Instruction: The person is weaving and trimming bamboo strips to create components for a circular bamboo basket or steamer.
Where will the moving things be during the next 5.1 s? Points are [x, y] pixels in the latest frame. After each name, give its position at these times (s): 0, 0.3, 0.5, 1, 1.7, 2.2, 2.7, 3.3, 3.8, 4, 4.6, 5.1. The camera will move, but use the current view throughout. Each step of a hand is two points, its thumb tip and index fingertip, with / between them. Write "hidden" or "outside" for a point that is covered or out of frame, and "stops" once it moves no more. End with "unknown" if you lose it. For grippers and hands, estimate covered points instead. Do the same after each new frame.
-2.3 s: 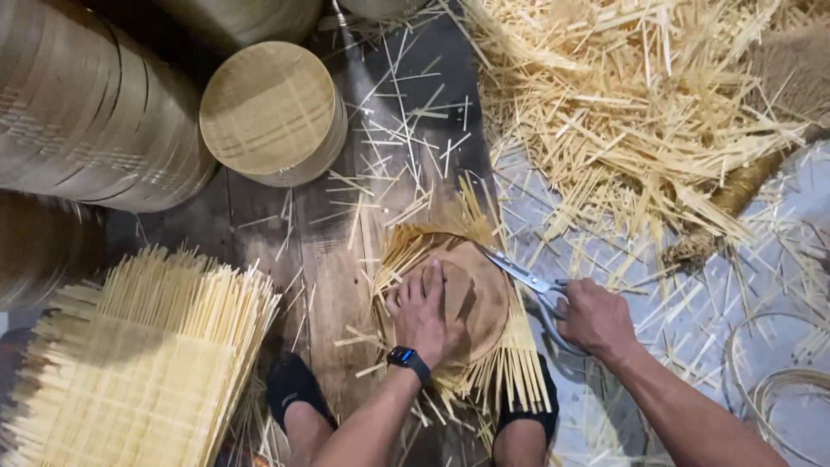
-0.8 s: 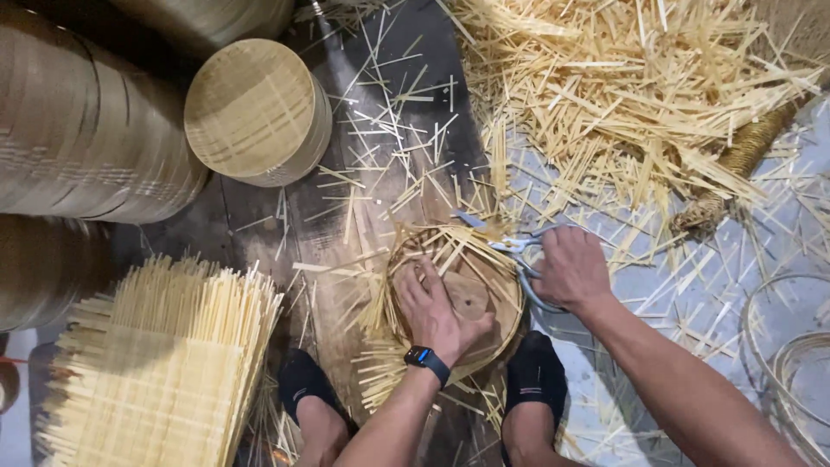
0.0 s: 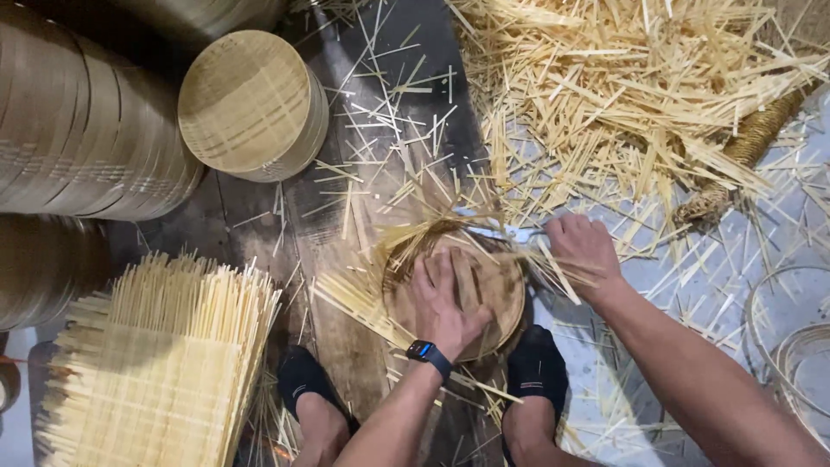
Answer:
blue-grey scissors: [521, 235] [526, 230] [528, 237] [522, 239] [513, 237] [509, 243] [500, 239] [529, 241] [532, 241] [523, 259] [589, 218] [591, 218]
round wooden mold with block handle: [456, 292] [449, 285] [445, 290] [444, 290] [437, 291] [445, 296] [446, 296] [444, 303] [447, 305] [450, 306] [456, 309] [449, 314]
round woven bamboo tray: [456, 292] [449, 285] [445, 290] [445, 291] [437, 291] [444, 296] [446, 296] [443, 304] [445, 306] [448, 306] [456, 309] [450, 314]
left hand: [487, 312]/[441, 246] [475, 301]/[427, 242] [460, 313]/[431, 246] [451, 325]/[446, 255] [469, 325]/[452, 269] [458, 346]/[467, 286] [479, 315]/[424, 255] [432, 320]/[457, 287] [452, 346]/[467, 287] [452, 340]/[469, 287] [454, 241]/[447, 234] [479, 247]/[463, 239]
right hand: [557, 245]/[558, 230] [545, 242]/[556, 227] [557, 244]/[566, 237] [558, 247]/[564, 234] [558, 244]/[567, 237] [554, 249]/[557, 246] [543, 244]/[542, 237] [529, 264]/[548, 244] [536, 267]/[564, 246] [536, 281]/[558, 259] [578, 260]/[597, 246] [515, 294]/[522, 296]

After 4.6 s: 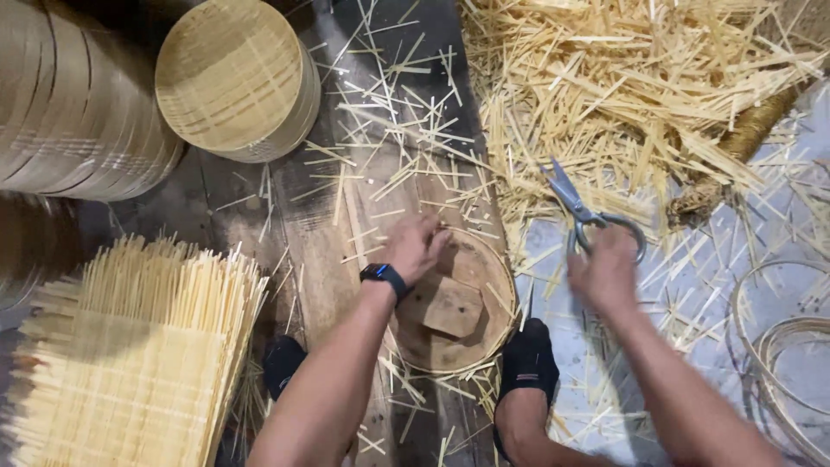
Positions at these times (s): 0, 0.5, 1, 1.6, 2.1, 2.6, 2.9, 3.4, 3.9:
round wooden mold with block handle: [449, 302] [441, 307] [441, 309] [437, 294] [432, 290] [430, 272] [453, 290] [461, 282] [469, 278]
round woven bamboo tray: [449, 302] [441, 308] [442, 308] [439, 292] [433, 288] [427, 271] [438, 276] [440, 271] [446, 268]
left hand: [449, 233]/[441, 227] [473, 241]/[457, 232] [380, 279]/[374, 280] [400, 341]/[414, 334] [433, 360]/[436, 343] [403, 342]/[396, 330] [420, 290]/[418, 261] [400, 306]/[392, 272] [412, 307]/[411, 280]
right hand: [571, 257]/[590, 243] [507, 289]/[513, 291] [502, 306]/[512, 312] [495, 312]/[495, 309] [485, 323]/[483, 318] [455, 316]/[499, 246] [444, 336]/[485, 274] [451, 316]/[496, 264] [474, 298]/[489, 272]

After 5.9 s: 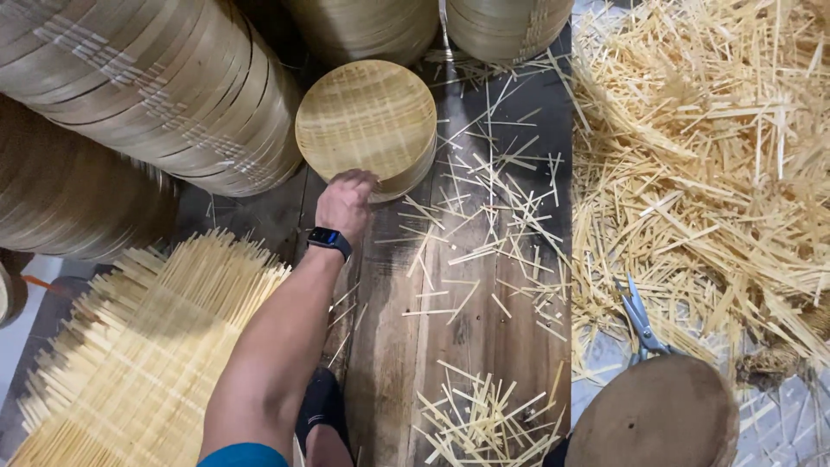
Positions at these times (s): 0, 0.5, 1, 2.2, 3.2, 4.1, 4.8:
round wooden mold with block handle: hidden hidden [555, 388] [481, 346] [481, 346] hidden hidden
woven bamboo mat: [156, 370] [156, 370] [156, 370] [159, 405] [158, 413] [480, 373] [502, 361]
left hand: [359, 199]/[374, 177] [356, 195]/[371, 178] [487, 347]/[466, 345] [232, 435]/[201, 402] outside/[207, 426] [422, 466]/[450, 444] [449, 390]/[426, 348]

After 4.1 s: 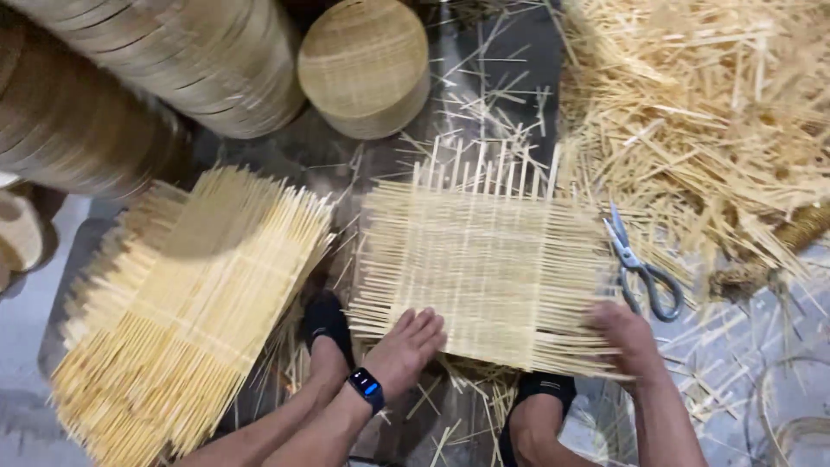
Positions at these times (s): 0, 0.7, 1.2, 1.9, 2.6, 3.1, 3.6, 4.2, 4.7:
woven bamboo mat: [473, 272] [494, 262] [478, 256] [484, 241] [500, 265] stops
thin bamboo hoop: hidden hidden outside outside [554, 306] [513, 338] [492, 277] [492, 262] [491, 273]
left hand: [420, 355]/[445, 335] [446, 295]/[425, 260] [475, 308]/[486, 262] [460, 320]/[483, 269] [427, 211]/[449, 232] [431, 218]/[424, 243] [431, 249]/[427, 241] stops
right hand: [604, 310]/[590, 307] [535, 301]/[560, 277] [532, 296]/[559, 274] [815, 450]/[816, 446] [778, 328]/[794, 280] [661, 256]/[647, 294] [563, 274]/[569, 249] [562, 259]/[573, 251] [562, 267]/[574, 260]

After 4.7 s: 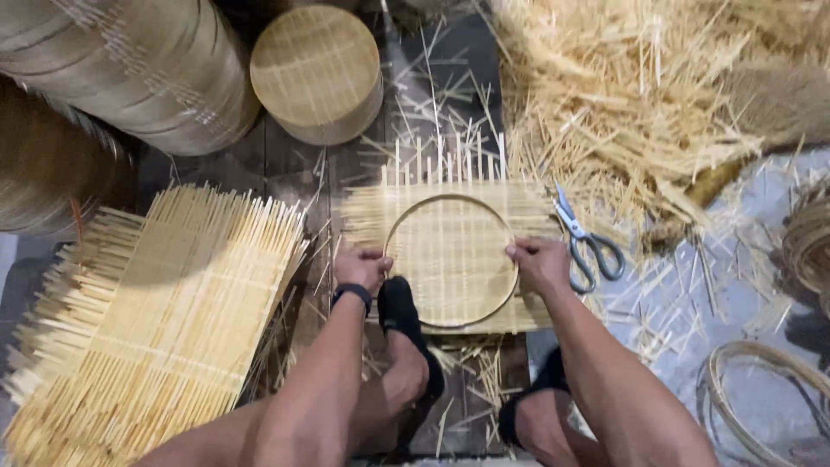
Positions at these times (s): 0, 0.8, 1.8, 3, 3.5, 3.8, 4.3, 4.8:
blue-grey scissors: [577, 233] [577, 233] [577, 233] [565, 258] [553, 242] [528, 233] [541, 231] [532, 224]
round wooden mold with block handle: hidden hidden hidden [439, 244] [453, 234] [458, 245] [464, 250] [467, 241]
woven bamboo mat: [449, 256] [456, 242] [452, 261] [439, 252] [453, 242] [458, 250] [463, 255] [467, 242]
thin bamboo hoop: [450, 261] [457, 238] [456, 247] [449, 235] [468, 216] [473, 228] [481, 233] [490, 221]
left hand: [388, 253]/[381, 244] [442, 191]/[443, 185] [446, 190]/[433, 207] [468, 235]/[431, 221] [473, 252]/[479, 205] [464, 268]/[456, 213] [451, 264]/[474, 224] [493, 260]/[455, 204]
right hand: [509, 249]/[518, 242] [421, 323]/[423, 271] [486, 203]/[491, 223] [570, 298]/[583, 274] [550, 269]/[568, 248] [535, 255]/[555, 245] [544, 248]/[560, 241] [530, 245]/[554, 230]

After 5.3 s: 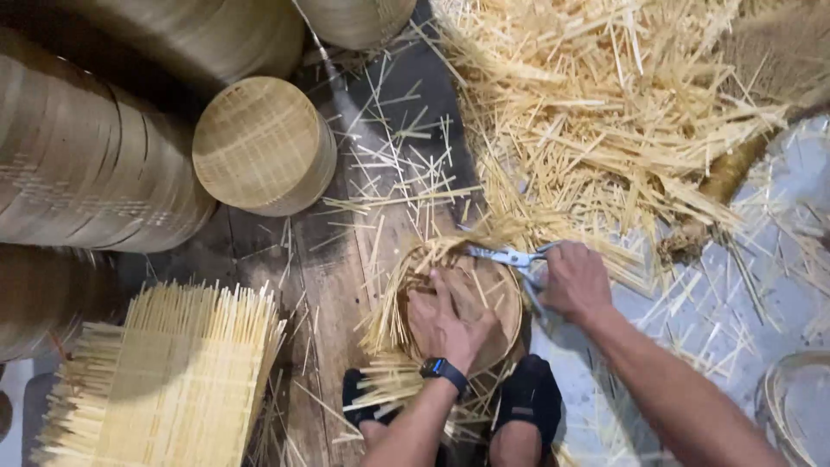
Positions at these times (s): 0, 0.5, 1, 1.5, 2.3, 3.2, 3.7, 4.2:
blue-grey scissors: [520, 259] [530, 264] [523, 257] [530, 263] [529, 265] [539, 267] [570, 259] [629, 362]
left hand: [491, 313]/[432, 267] [484, 334]/[455, 269] [465, 328]/[446, 267] [467, 343]/[472, 282] [472, 356]/[481, 299] [482, 344]/[457, 267] [470, 350]/[480, 286] [473, 323]/[442, 263]
right hand: [542, 286]/[559, 259] [529, 287]/[566, 277] [554, 285]/[550, 270] [559, 274]/[562, 270] [554, 289]/[562, 261] [552, 289]/[564, 273] [566, 278]/[595, 285] [652, 355]/[663, 351]

